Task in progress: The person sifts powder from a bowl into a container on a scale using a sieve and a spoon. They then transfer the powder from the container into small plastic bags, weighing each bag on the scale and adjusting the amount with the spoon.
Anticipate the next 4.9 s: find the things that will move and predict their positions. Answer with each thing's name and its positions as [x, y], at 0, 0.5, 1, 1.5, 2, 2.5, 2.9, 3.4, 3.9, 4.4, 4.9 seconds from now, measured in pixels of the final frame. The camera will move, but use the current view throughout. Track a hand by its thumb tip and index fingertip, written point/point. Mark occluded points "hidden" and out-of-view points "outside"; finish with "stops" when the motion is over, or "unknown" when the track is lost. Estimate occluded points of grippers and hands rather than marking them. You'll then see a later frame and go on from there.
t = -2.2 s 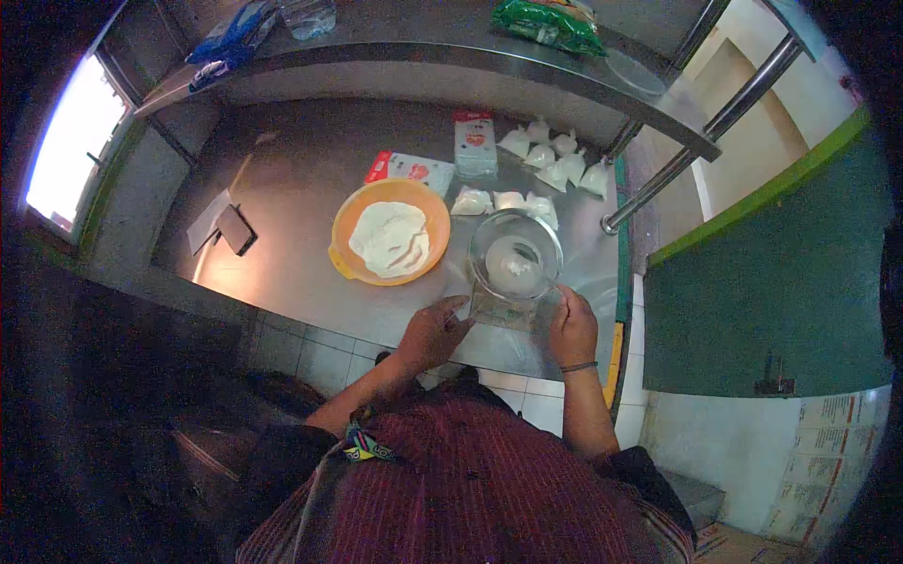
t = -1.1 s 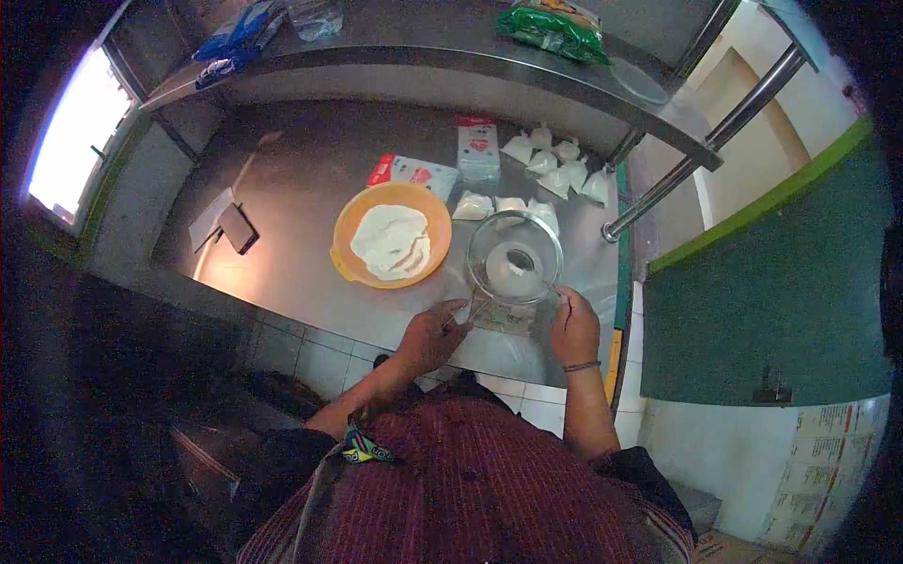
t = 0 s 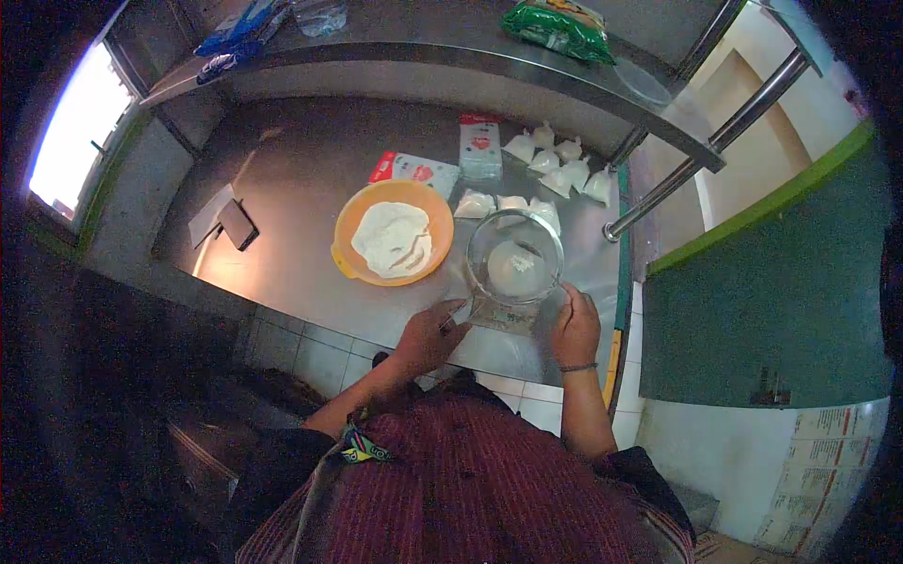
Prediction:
metal mesh sieve: [515, 255] [513, 257] [513, 255] [512, 254] [508, 257] [501, 249] [464, 231] [514, 249] stops
metal spoon: [542, 271] [541, 271] [543, 269] [543, 265] [539, 271] [563, 258] [563, 252] [548, 273] [544, 278] [540, 272] [557, 275]
left hand: [466, 322]/[461, 295] [467, 324]/[461, 300] [466, 322]/[461, 297] [465, 324]/[459, 302] [460, 324]/[457, 297] [450, 323]/[445, 296] [417, 315]/[416, 282] [453, 304]/[453, 277] [450, 304]/[452, 275] [445, 306]/[449, 279] [440, 305]/[443, 277]

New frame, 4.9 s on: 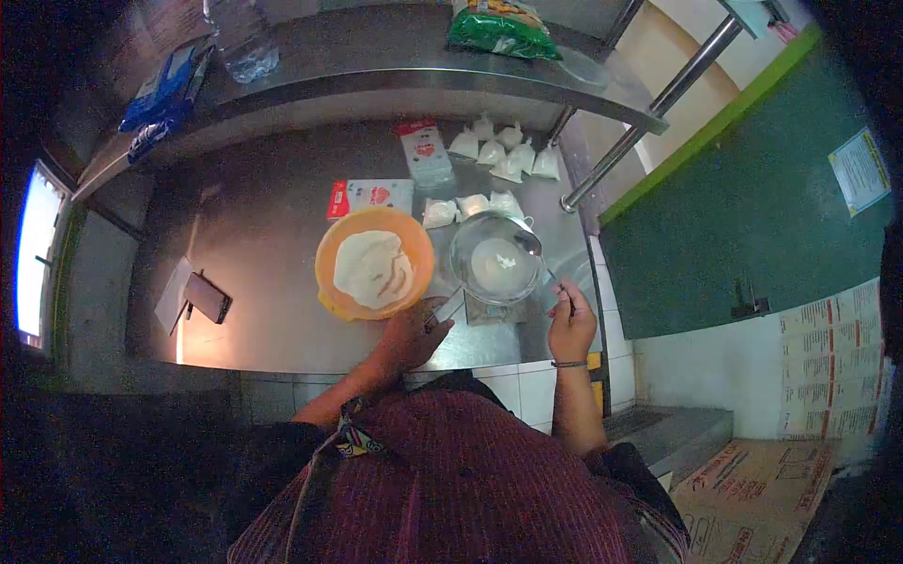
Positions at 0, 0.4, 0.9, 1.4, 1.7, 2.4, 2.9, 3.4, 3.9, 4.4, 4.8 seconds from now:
metal mesh sieve: [495, 257] [495, 261] [495, 260] [494, 262] [495, 260] [497, 260] [502, 258] [501, 259] [498, 254] [457, 251] [332, 245]
metal spoon: [543, 264] [525, 275] [530, 277] [517, 288] [526, 265] [518, 279] [540, 268] [531, 273] [527, 272] [532, 245] [434, 237]
left hand: [447, 321]/[441, 294] [448, 321]/[443, 295] [445, 322]/[441, 296] [447, 321]/[442, 298] [448, 323]/[443, 297] [448, 324]/[442, 299] [452, 323]/[445, 298] [455, 321]/[447, 296] [454, 321]/[447, 296] [410, 327]/[404, 298] [322, 328]/[334, 304]
right hand: [566, 290]/[564, 277] [545, 306]/[542, 288] [550, 293]/[547, 286] [540, 295]/[535, 296] [552, 287]/[548, 270] [544, 307]/[535, 287] [558, 299]/[556, 283] [553, 299]/[550, 286] [545, 302]/[539, 288] [561, 278]/[559, 265] [470, 255]/[467, 241]

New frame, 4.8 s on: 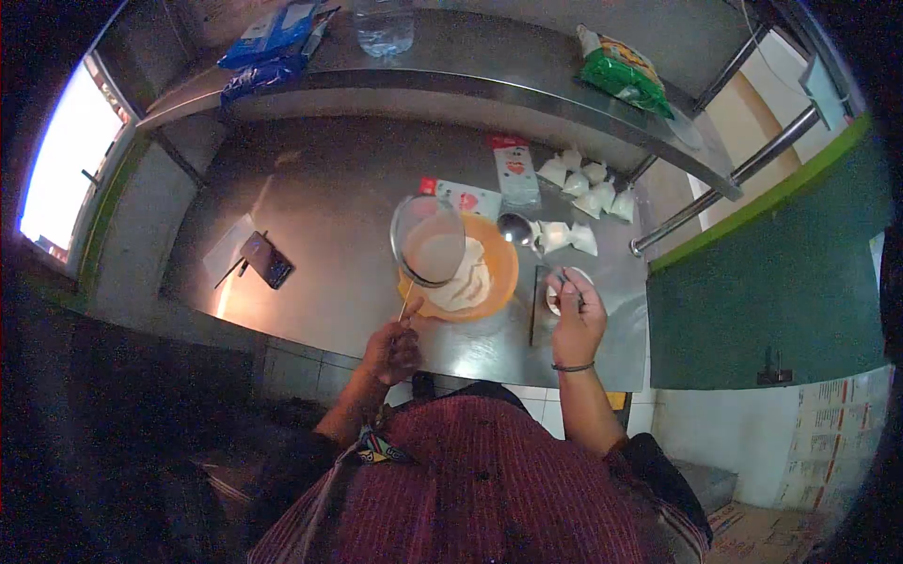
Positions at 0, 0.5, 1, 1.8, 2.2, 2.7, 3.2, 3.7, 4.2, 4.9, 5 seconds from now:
metal mesh sieve: [429, 240] [435, 229] [457, 248] [474, 232] [571, 278] [584, 280] [586, 281] [582, 277] [581, 282] [474, 236] [463, 241]
metal spoon: [539, 257] [507, 265] [473, 287] [563, 301] [622, 297] [628, 301] [612, 301] [614, 294] [630, 290] [590, 273] [552, 275]
left hand: [403, 318]/[416, 298] [404, 311]/[424, 301] [398, 318]/[405, 303] [422, 300]/[416, 267] [518, 328]/[523, 298] [535, 336]/[535, 310] [544, 338]/[541, 312] [540, 341]/[535, 313] [542, 344]/[539, 316] [446, 324]/[446, 303] [420, 321]/[422, 298]
right hand: [571, 280]/[566, 267] [531, 284]/[528, 275] [492, 293]/[491, 290] [596, 316]/[592, 308] [638, 328]/[640, 316] [645, 329]/[644, 317] [628, 325]/[624, 312] [631, 323]/[626, 312] [650, 319]/[645, 309] [620, 308]/[614, 296] [591, 305]/[585, 293]

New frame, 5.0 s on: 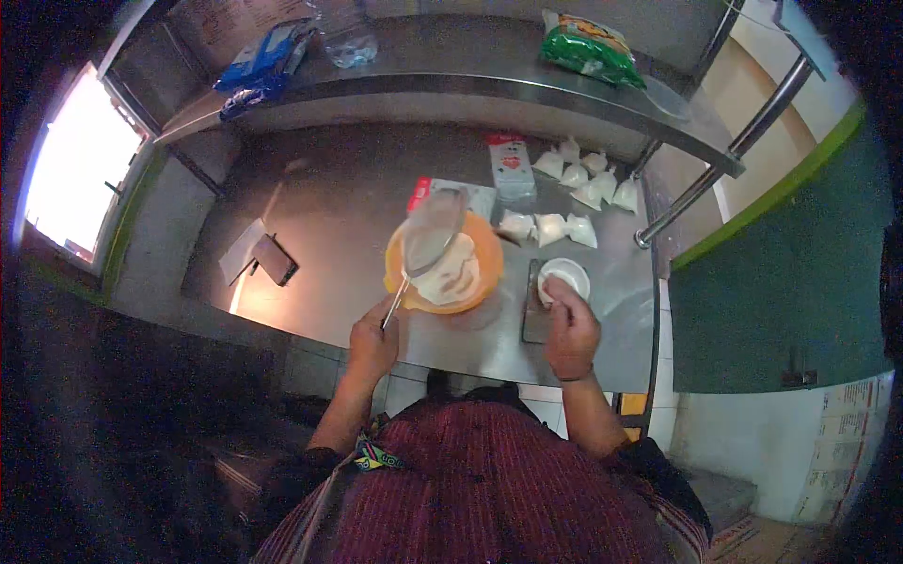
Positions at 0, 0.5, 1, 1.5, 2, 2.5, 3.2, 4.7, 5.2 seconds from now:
metal mesh sieve: [433, 233] [442, 233] [448, 243] [445, 254] [452, 257] [452, 269] [450, 271] [444, 275] [444, 275]
metal spoon: [519, 262] [461, 257] [448, 277] [505, 291] [502, 293] [478, 287] [460, 276] [497, 272] [497, 272]
left hand: [392, 310]/[395, 288] [382, 303]/[391, 291] [377, 302]/[384, 294] [385, 309]/[386, 296] [386, 300]/[385, 280] [384, 302]/[384, 280] [361, 306]/[355, 281] [627, 277]/[626, 239] [618, 241]/[618, 209]
right hand: [562, 293]/[557, 281] [485, 295]/[479, 277] [462, 309]/[456, 294] [528, 327]/[528, 312] [525, 328]/[523, 316] [505, 316]/[502, 304] [483, 280]/[485, 274] [602, 260]/[609, 241] [615, 278]/[610, 266]

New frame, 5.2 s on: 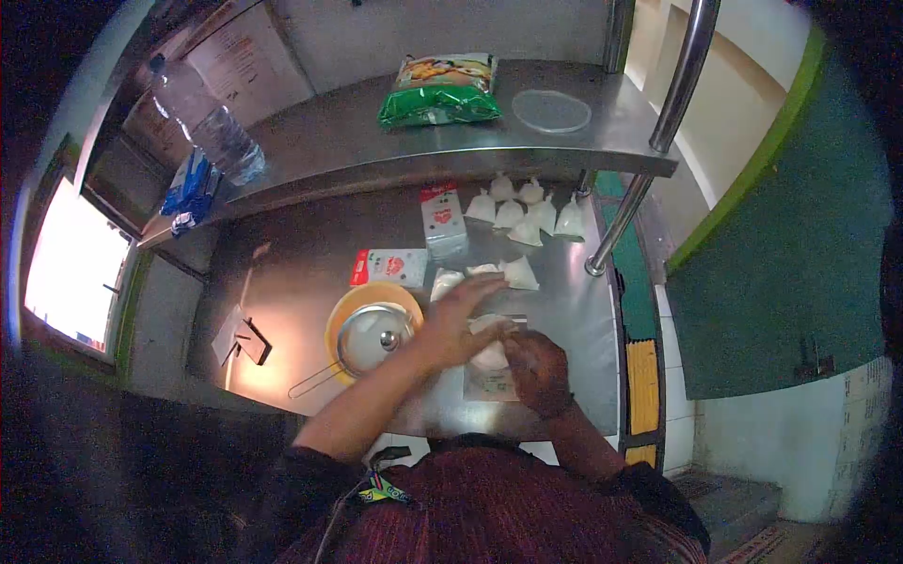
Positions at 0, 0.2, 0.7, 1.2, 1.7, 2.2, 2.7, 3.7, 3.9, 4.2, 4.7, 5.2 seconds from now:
clear empty plastic bag: hidden hidden hidden hidden hidden hidden [447, 239] [399, 233] [434, 274] [469, 340] [455, 411] [459, 455]
left hand: [497, 308]/[498, 268] [457, 262]/[454, 253] [441, 250]/[435, 242] [435, 228]/[428, 229] [442, 248]/[442, 240] [444, 242]/[437, 235] [442, 244]/[438, 237] [368, 230]/[378, 230] [435, 309]/[439, 294] [487, 371]/[488, 351] [448, 415]/[453, 386] [449, 442]/[465, 436]
right hand: [509, 345]/[509, 329] [534, 358]/[535, 357] [577, 384]/[581, 381] [592, 375]/[593, 374] [587, 380]/[591, 377] [588, 392]/[592, 388] [595, 392]/[598, 389] [585, 393]/[588, 387] [550, 385]/[555, 373] [492, 368]/[494, 363] [471, 385]/[483, 377] [463, 440]/[481, 431]

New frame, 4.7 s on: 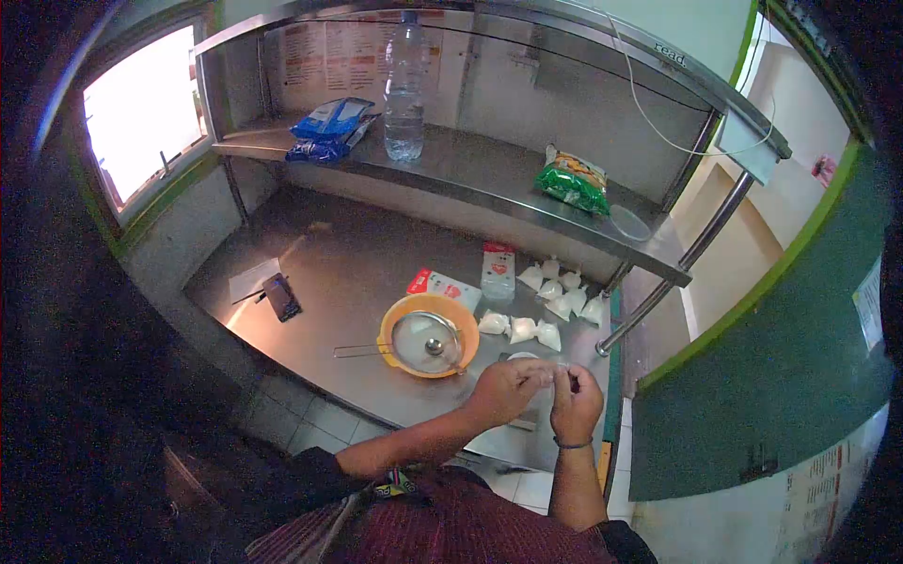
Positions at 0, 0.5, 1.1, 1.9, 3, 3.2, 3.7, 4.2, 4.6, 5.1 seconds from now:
clear empty plastic bag: [542, 384] [527, 425] [528, 414] [488, 403] [498, 427] [505, 422] [492, 447] [484, 451] [478, 452] [489, 452]
left hand: [547, 378]/[551, 362] [530, 407]/[538, 408] [510, 431]/[495, 422] [487, 417]/[484, 410] [481, 373]/[483, 376] [477, 365]/[481, 371] [493, 453]/[500, 420] [487, 437]/[488, 428] [482, 438]/[482, 435] [488, 433]/[486, 436]
right hand: [559, 366]/[563, 366] [537, 410]/[548, 409] [522, 418]/[529, 429] [507, 422]/[524, 424] [539, 441]/[531, 439] [550, 445]/[545, 442] [513, 436]/[523, 458] [499, 446]/[511, 464] [495, 451]/[505, 461] unknown

